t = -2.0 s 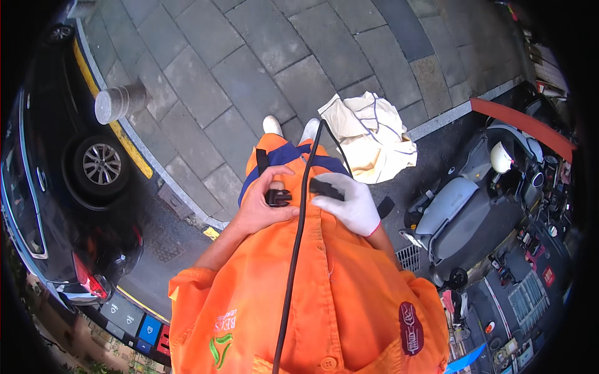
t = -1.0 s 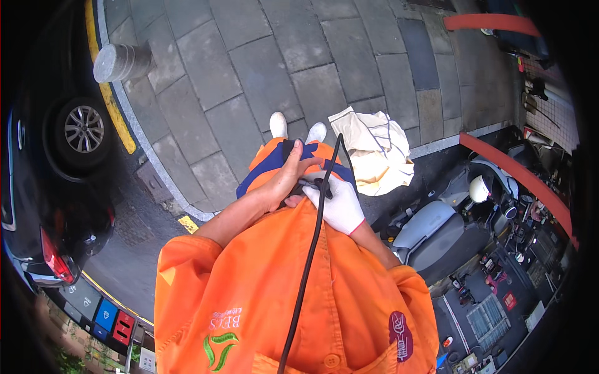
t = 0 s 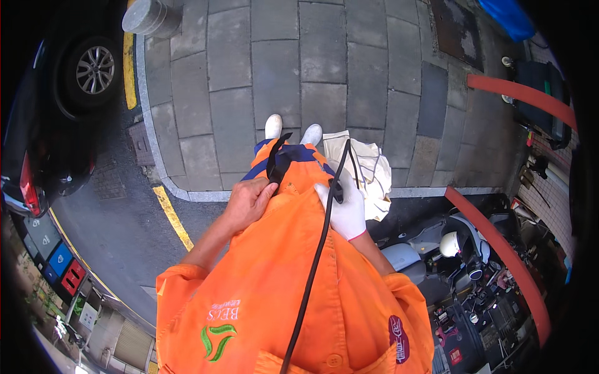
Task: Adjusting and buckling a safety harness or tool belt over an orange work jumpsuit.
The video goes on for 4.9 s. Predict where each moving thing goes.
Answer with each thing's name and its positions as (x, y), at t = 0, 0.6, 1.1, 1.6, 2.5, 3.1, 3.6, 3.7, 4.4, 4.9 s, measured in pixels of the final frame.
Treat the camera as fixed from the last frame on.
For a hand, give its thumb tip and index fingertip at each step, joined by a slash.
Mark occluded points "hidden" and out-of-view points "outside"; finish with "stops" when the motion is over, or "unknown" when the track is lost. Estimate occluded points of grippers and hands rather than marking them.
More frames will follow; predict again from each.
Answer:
black webbing belt with buckle: (279, 171) (304, 176) (297, 182) (300, 177) (311, 177) (295, 182) (307, 185) (308, 177) (321, 194) (316, 199)
left hand: (277, 189)/(269, 192) (284, 182)/(280, 189) (289, 180)/(275, 189) (290, 180)/(280, 188) (305, 180)/(297, 191) (306, 189)/(298, 171) (309, 199)/(311, 157) (312, 197)/(311, 164) (323, 213)/(305, 207) (320, 210)/(310, 201)
right hand: (320, 184)/(327, 170) (316, 197)/(316, 180) (296, 211)/(296, 198) (315, 187)/(316, 167) (318, 185)/(323, 169) (315, 188)/(318, 179) (313, 193)/(316, 175) (321, 190)/(320, 181) (338, 189)/(334, 175) (323, 201)/(321, 189)

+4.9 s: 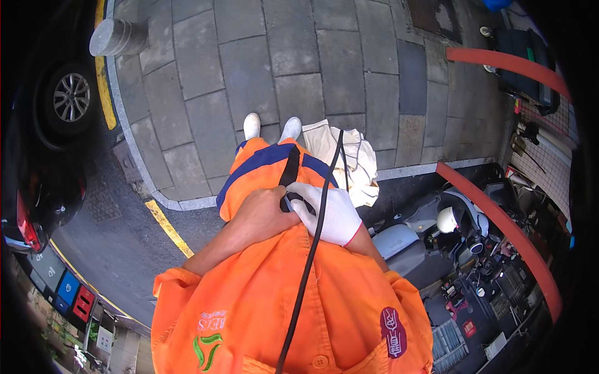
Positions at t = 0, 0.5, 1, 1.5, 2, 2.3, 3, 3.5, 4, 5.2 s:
black webbing belt with buckle: (291, 200) (290, 190) (284, 188) (287, 195) (290, 191) (294, 191) (298, 185) (295, 192) (292, 200) (294, 206)
left hand: (297, 210)/(287, 202) (294, 193)/(292, 186) (283, 190)/(285, 186) (290, 199)/(288, 188) (290, 198)/(287, 187) (293, 196)/(291, 187) (297, 190)/(292, 179) (298, 199)/(295, 185) (294, 204)/(289, 192) (295, 210)/(292, 199)
right hand: (298, 202)/(294, 190) (307, 189)/(307, 182) (301, 196)/(298, 183) (303, 196)/(304, 184) (306, 193)/(308, 185) (307, 195)/(309, 187) (312, 190)/(311, 179) (310, 194)/(312, 183) (305, 208)/(305, 198) (309, 211)/(310, 206)

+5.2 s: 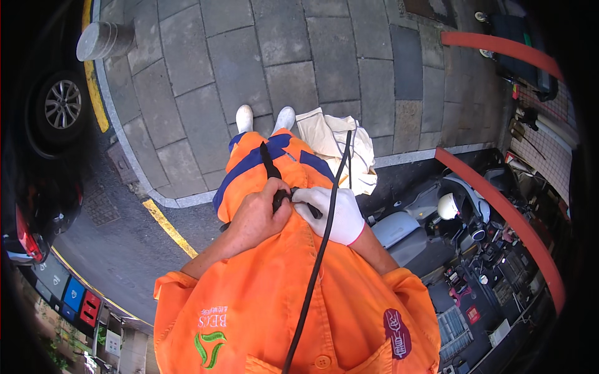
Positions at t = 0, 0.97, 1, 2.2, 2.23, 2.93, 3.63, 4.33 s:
black webbing belt with buckle: (285, 197) (286, 187) (286, 184) (290, 196) (291, 196) (286, 200) stops
left hand: (287, 201)/(283, 190) (289, 178)/(277, 175) (287, 174)/(275, 173) (289, 208)/(290, 174) (294, 208)/(294, 175) (287, 216)/(274, 195) (283, 220)/(278, 191) (285, 216)/(289, 186)
right hand: (301, 202)/(302, 196) (288, 191)/(285, 183) (287, 190)/(283, 181) (309, 190)/(308, 192) (310, 191)/(307, 195) (290, 204)/(299, 202) (286, 208)/(296, 199) (298, 203)/(299, 198)

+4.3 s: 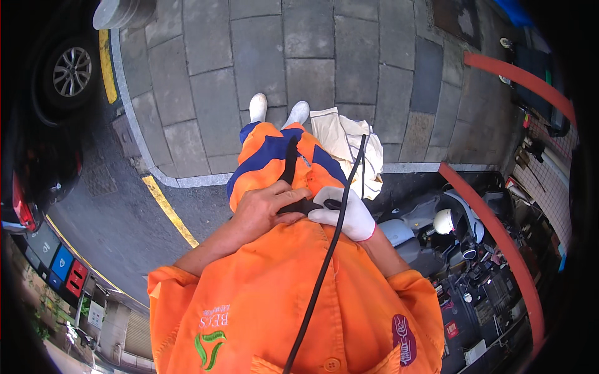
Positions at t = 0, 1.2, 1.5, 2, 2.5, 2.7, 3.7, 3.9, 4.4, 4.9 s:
black webbing belt with buckle: (302, 206) (311, 193) (307, 193) (308, 199) (311, 207) (310, 206) (312, 205) (314, 207) (312, 218) (314, 226)
left hand: (299, 219)/(307, 192) (313, 208)/(315, 183) (305, 201)/(309, 182) (305, 200)/(302, 189) (303, 208)/(305, 196) (302, 206)/(307, 194) (303, 198)/(307, 192) (306, 205)/(311, 198) (308, 231)/(314, 216) (310, 222)/(308, 224)
right hand: (313, 209)/(315, 204) (327, 183)/(321, 192) (327, 181)/(319, 189) (321, 186)/(313, 194) (320, 194)/(315, 205) (324, 191)/(315, 202) (322, 191)/(316, 200) (323, 193)/(316, 203) (325, 215)/(322, 217) (319, 217)/(317, 221)

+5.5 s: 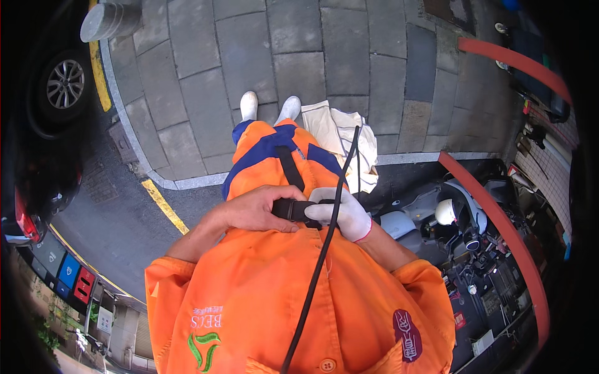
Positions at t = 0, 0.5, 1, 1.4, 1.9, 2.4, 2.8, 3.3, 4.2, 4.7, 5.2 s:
black webbing belt with buckle: (298, 210) (285, 209) (292, 205) (291, 204) (279, 201) (282, 200) (300, 193) (314, 181) (306, 187) (294, 201) (297, 189)
left hand: (300, 224)/(303, 216) (293, 220)/(293, 206) (284, 222)/(293, 192) (263, 212)/(262, 200) (253, 208)/(251, 201) (235, 236)/(229, 225) (281, 212)/(284, 201) (313, 195)/(307, 170) (308, 203)/(305, 176) (283, 210)/(275, 187) (301, 201)/(293, 178)
right hand: (310, 211)/(308, 214) (290, 215)/(295, 219) (310, 204)/(307, 209) (308, 203)/(312, 213) (291, 202)/(300, 200) (298, 196)/(306, 200) (327, 183)/(325, 191) (326, 170)/(324, 179) (324, 174)/(322, 184) (312, 203)/(314, 207) (304, 196)/(316, 194)

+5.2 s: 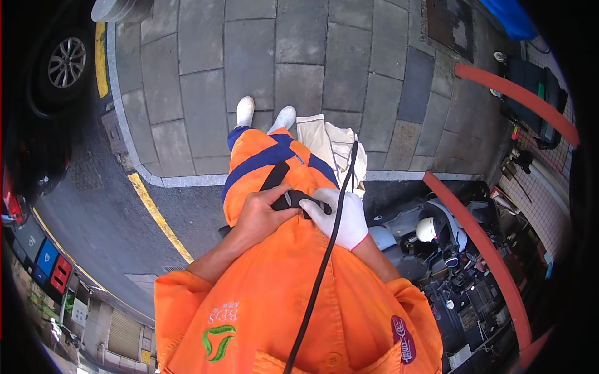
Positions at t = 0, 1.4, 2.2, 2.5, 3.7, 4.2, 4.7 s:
black webbing belt with buckle: (295, 199) (284, 205) (289, 209) (288, 208) (288, 204) (272, 220) (272, 202)
left hand: (297, 211)/(291, 188) (285, 215)/(279, 193) (273, 217)/(259, 206) (273, 215)/(259, 204) (283, 216)/(268, 201) (256, 233)/(240, 212) (259, 220)/(243, 212)
right hand: (302, 206)/(313, 205) (292, 219)/(299, 226) (305, 211)/(303, 209) (305, 209)/(301, 211) (281, 210)/(294, 214) (282, 223)/(290, 230) (283, 197)/(281, 191)

